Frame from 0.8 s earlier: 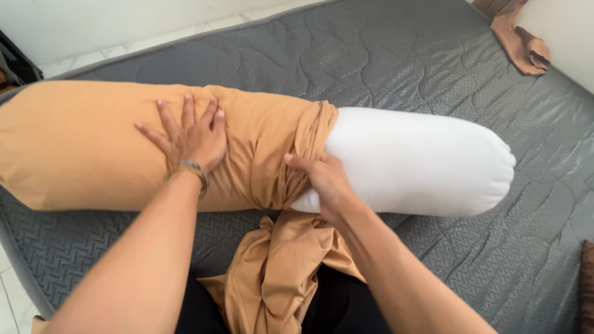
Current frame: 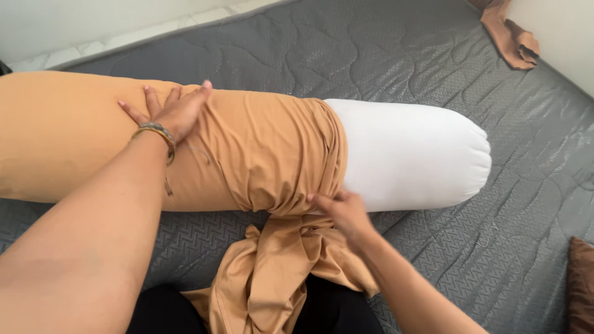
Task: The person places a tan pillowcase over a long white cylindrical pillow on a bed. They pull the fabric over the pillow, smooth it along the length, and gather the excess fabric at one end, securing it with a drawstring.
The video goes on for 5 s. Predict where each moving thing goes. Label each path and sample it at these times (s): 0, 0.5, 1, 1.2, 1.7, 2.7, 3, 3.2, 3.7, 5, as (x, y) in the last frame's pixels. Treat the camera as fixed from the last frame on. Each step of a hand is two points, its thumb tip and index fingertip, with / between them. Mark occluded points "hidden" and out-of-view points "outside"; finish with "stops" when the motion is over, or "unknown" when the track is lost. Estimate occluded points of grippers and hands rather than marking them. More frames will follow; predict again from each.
long white cylindrical pillow: (404, 156) (360, 234) (421, 231) (445, 221) (447, 209) (458, 216) (447, 213) (456, 212) (369, 259) (440, 284)
tan bolster pillowcase: (186, 148) (182, 145) (200, 153) (213, 159) (225, 136) (249, 133) (253, 127) (254, 119) (257, 108) (276, 125)
left hand: (209, 88)/(191, 86) (249, 126)/(246, 120) (260, 136)/(256, 127) (262, 137)/(257, 130) (277, 90)/(269, 95) (299, 117)/(291, 107) (302, 98)/(297, 83) (310, 107)/(300, 89) (325, 119)/(323, 113) (334, 136)/(331, 122)
right hand: (317, 190)/(316, 192) (343, 140)/(331, 142) (323, 197)/(323, 213) (379, 205)/(371, 215) (351, 173)/(341, 174) (401, 198)/(390, 203) (349, 219)/(348, 211) (357, 197)/(355, 193) (382, 163)/(366, 166) (338, 245)/(340, 242)

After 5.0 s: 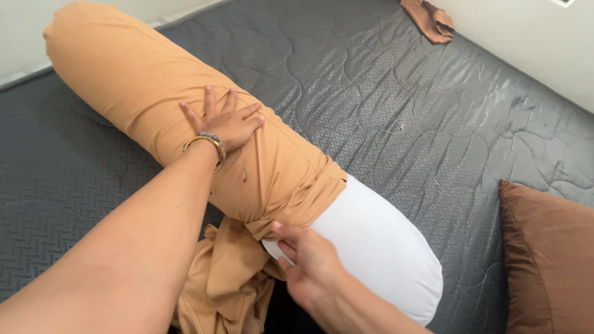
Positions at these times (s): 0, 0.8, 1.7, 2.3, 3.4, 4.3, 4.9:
long white cylindrical pillow: (376, 241) (383, 208) (400, 223) (315, 263) (335, 293) (352, 311) (262, 216)
tan bolster pillowcase: (195, 116) (199, 92) (218, 100) (244, 95) (270, 120) (267, 141) (219, 51)
left hand: (261, 120)/(258, 106) (288, 123)/(288, 107) (296, 111)/(292, 98) (311, 133)/(311, 131) (290, 124)/(296, 116) (278, 150)/(274, 127) (195, 117)/(200, 114)
right hand: (278, 225)/(283, 222) (281, 148)/(278, 154) (298, 208)/(298, 207) (362, 165)/(336, 163) (338, 173)/(312, 184) (313, 228)/(302, 225) (300, 79)/(273, 74)

